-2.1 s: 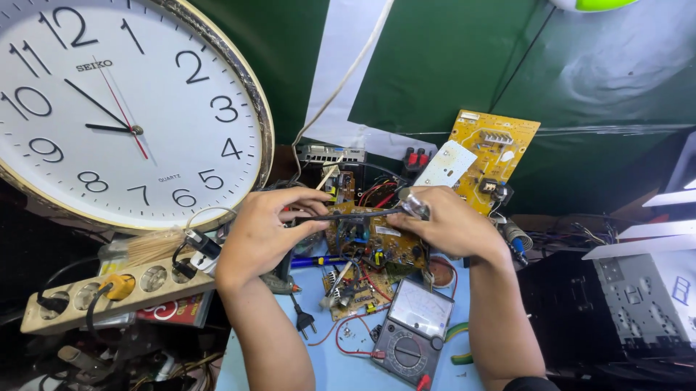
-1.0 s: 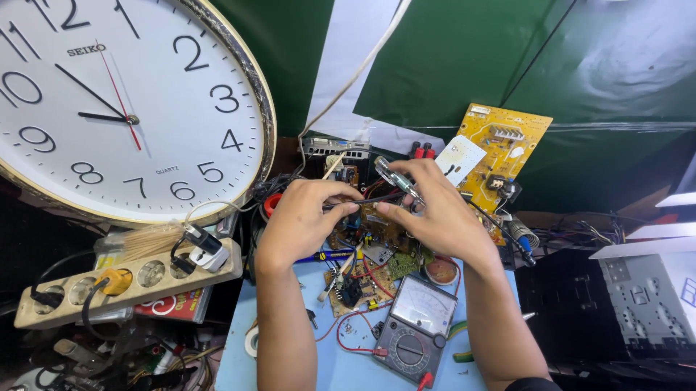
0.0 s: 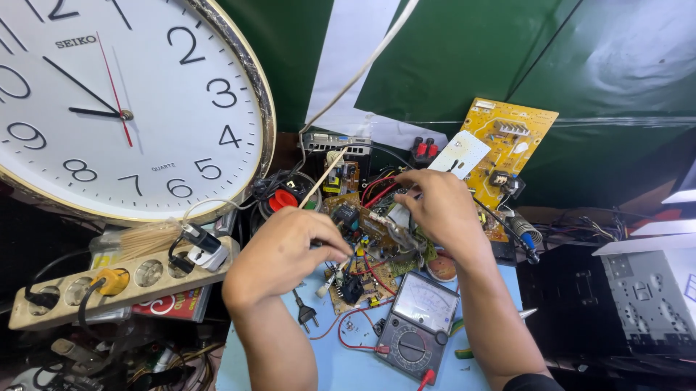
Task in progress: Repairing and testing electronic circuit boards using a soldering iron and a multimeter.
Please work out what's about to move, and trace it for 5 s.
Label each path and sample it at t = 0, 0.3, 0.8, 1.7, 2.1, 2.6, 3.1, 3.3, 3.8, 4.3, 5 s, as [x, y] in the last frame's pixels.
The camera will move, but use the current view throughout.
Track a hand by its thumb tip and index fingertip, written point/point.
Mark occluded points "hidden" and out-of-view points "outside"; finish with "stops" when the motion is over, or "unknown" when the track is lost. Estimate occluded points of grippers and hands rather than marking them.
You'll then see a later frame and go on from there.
clear-handled tester screwdriver: hidden hidden hidden hidden hidden hidden [402, 257] [380, 276] hidden hidden hidden
black power cord with stripped ends: [360, 245] [377, 297] [373, 264] [361, 234] [363, 234] [363, 223] [365, 214] [378, 210] stops
long white circuit strip: [451, 164] [437, 182] [436, 178] [443, 178] [446, 177] [447, 175] [431, 185] stops
brown circuit board: [364, 223] [355, 222] [362, 245] [362, 245] [362, 245] [362, 245] [362, 245] hidden hidden hidden hidden
tan circuit board with heatsink: [360, 286] [360, 286] [360, 286] [360, 286] [360, 286] [360, 286] [360, 286] [360, 286] [360, 286] [353, 289] [343, 294]
left hand: [344, 249]/[353, 254] [335, 288]/[340, 292] [342, 261]/[350, 263] [335, 242]/[348, 225] [338, 239]/[349, 225] [337, 225]/[347, 218] [333, 209]/[358, 211] [342, 214]/[376, 204] [362, 217]/[359, 223] [369, 219]/[377, 201] [363, 209]/[378, 191]
right hand: [404, 196]/[399, 181] [395, 200]/[391, 192] [388, 180]/[383, 171] [381, 183]/[384, 189] [384, 193]/[385, 195] [379, 189]/[381, 194] [420, 257]/[420, 235] [393, 270]/[390, 253] [364, 267]/[363, 275] [333, 286]/[329, 280] [351, 278]/[337, 277]

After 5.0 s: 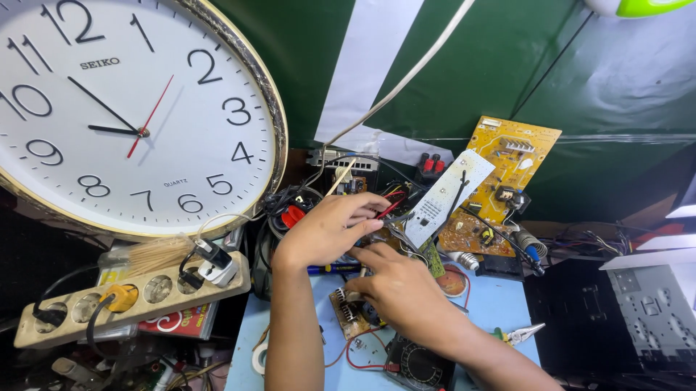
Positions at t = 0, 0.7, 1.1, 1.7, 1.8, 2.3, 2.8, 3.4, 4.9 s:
black power cord with stripped ends: [389, 220] [401, 228] [393, 234] hidden hidden hidden hidden [408, 230] [402, 245]
long white circuit strip: [443, 200] [443, 200] [443, 200] [443, 200] [443, 200] [443, 200] [443, 200] [446, 203] [410, 135]
small wooden-handled brush: hidden [394, 184] [396, 170] [387, 173] [397, 166] [343, 179] [345, 194] stops
small green circuit board: [430, 260] [430, 260] [430, 260] [430, 260] [430, 260] [430, 260] [430, 260] [430, 260] [417, 252]
left hand: [377, 224]/[391, 207] [396, 245]/[396, 227] [399, 242]/[394, 196] [358, 221]/[331, 171] [369, 234]/[353, 193] [442, 292]/[443, 242] [403, 246]/[403, 211] [401, 253]/[399, 211] [389, 253]/[388, 246]
right hand: [364, 293]/[351, 292] [406, 147]/[401, 140] [424, 150]/[428, 142] [353, 203]/[352, 195] [350, 189]/[354, 179] [333, 184]/[348, 153] [391, 163]/[419, 123] [481, 184]/[500, 163] [508, 138]/[505, 129]

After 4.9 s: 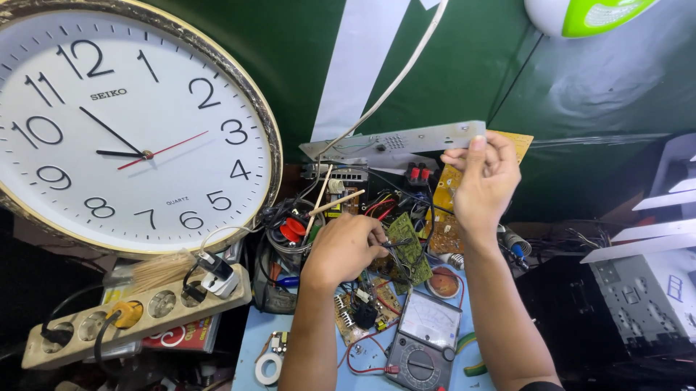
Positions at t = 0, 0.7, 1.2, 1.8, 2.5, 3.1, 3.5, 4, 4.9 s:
clear-handled tester screwdriver: hidden hidden hidden hidden hidden [373, 274] [466, 196] [402, 202] [378, 208]
black power cord with stripped ends: [394, 244] [395, 242] [396, 244] [388, 236] [388, 230] [388, 217] [390, 203] [390, 224] [376, 237]
long white circuit strip: [394, 142] [365, 151] [352, 158] stops
brown circuit board: hidden hidden hidden hidden hidden hidden [395, 236] [386, 251] [371, 264]
left hand: [382, 253]/[380, 246] [384, 251]/[383, 242] [385, 251]/[383, 242] [374, 237]/[379, 226] [379, 242]/[382, 233] [374, 230]/[375, 222] [385, 216]/[386, 208] [382, 227]/[388, 212] [367, 242]/[370, 238]
right hand: [480, 141]/[477, 133] [437, 148]/[436, 141] [416, 158]/[419, 155] [417, 179]/[422, 175] [371, 282]/[374, 288] [394, 311]/[392, 312] [441, 232]/[430, 228] [407, 233]/[404, 229] [388, 239]/[388, 234]

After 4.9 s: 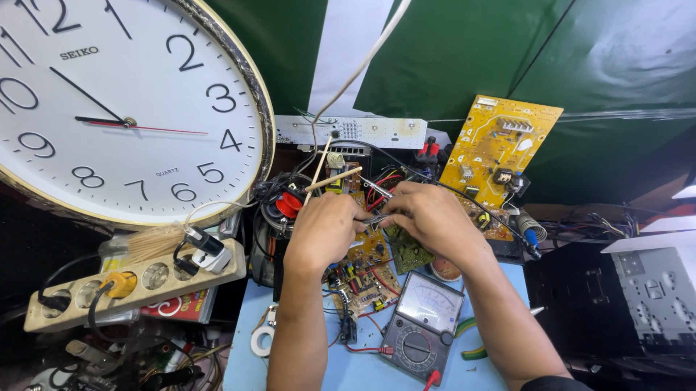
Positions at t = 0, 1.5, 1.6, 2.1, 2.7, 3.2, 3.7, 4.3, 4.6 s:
clear-handled tester screwdriver: [376, 188] [408, 173] [404, 173] [410, 167] [405, 172] [421, 183] [410, 188] [414, 224] [403, 227]
black power cord with stripped ends: [373, 219] [377, 200] [376, 201] [378, 209] [383, 213] [380, 200] [391, 203] [382, 213] [377, 217]
brown circuit board: [367, 248] [373, 230] [373, 230] [373, 237] [375, 237] [374, 224] [382, 238] [373, 242] [369, 240]
left hand: [363, 224]/[367, 220] [363, 207]/[365, 208] [363, 207]/[365, 210] [372, 221]/[365, 211] [373, 219]/[369, 217] [370, 203]/[372, 201] [391, 208]/[395, 207] [372, 212]/[376, 216] [368, 211]/[371, 213]
right hand: [386, 222]/[386, 217] [388, 183]/[387, 180] [385, 181]/[384, 179] [392, 178]/[395, 187] [395, 192]/[404, 205] [405, 195]/[420, 211] [401, 221]/[411, 212] [383, 238]/[403, 232] [380, 230]/[380, 225]

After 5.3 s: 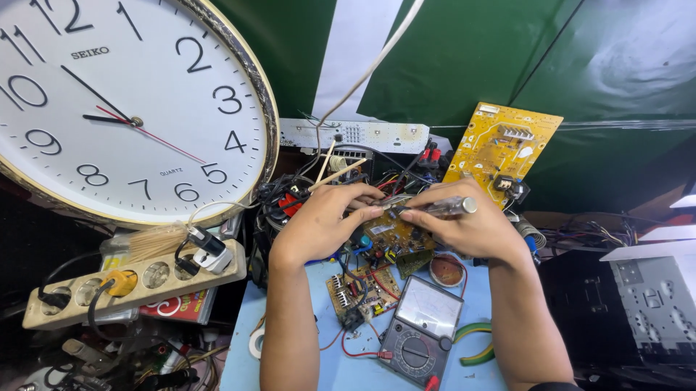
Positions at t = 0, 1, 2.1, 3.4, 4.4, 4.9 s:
clear-handled tester screwdriver: [440, 209] [430, 194] [412, 197] [391, 179] [390, 188] [401, 177]
black power cord with stripped ends: [389, 203] [380, 214] [372, 211] [365, 212] [363, 214] [378, 207]
brown circuit board: [389, 236] [375, 243] [375, 235] stops
left hand: [378, 209]/[383, 196] [367, 222]/[363, 225] [357, 219]/[368, 191] [351, 223]/[360, 191] [351, 220]/[357, 192] [371, 220]/[375, 202]
right hand: [407, 213]/[398, 213] [402, 216]/[399, 202] [380, 210]/[387, 186] [376, 200]/[385, 182] [370, 205]/[373, 188] [390, 201]/[400, 186]

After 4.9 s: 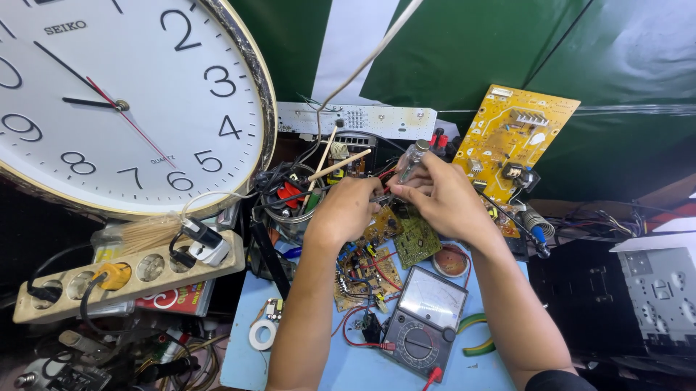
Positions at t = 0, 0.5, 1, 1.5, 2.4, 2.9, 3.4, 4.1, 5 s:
clear-handled tester screwdriver: [408, 165] [410, 163] [423, 150] [410, 153] [485, 127] [460, 137] [424, 146] [412, 167] [417, 187]
left hand: [375, 210]/[379, 191] [380, 207]/[383, 195] [379, 214]/[391, 188] [380, 217]/[389, 184] [388, 205]/[402, 169] [380, 206]/[394, 173] [384, 207]/[395, 170] [379, 201]/[392, 167] [372, 214]/[393, 175]
right hand: [395, 191]/[405, 175] [393, 190]/[405, 178] [409, 172]/[409, 148] [398, 181]/[402, 160] [456, 139]/[471, 119] [436, 153]/[442, 133] [408, 171]/[409, 149] [398, 196]/[409, 179] [409, 216]/[407, 195]

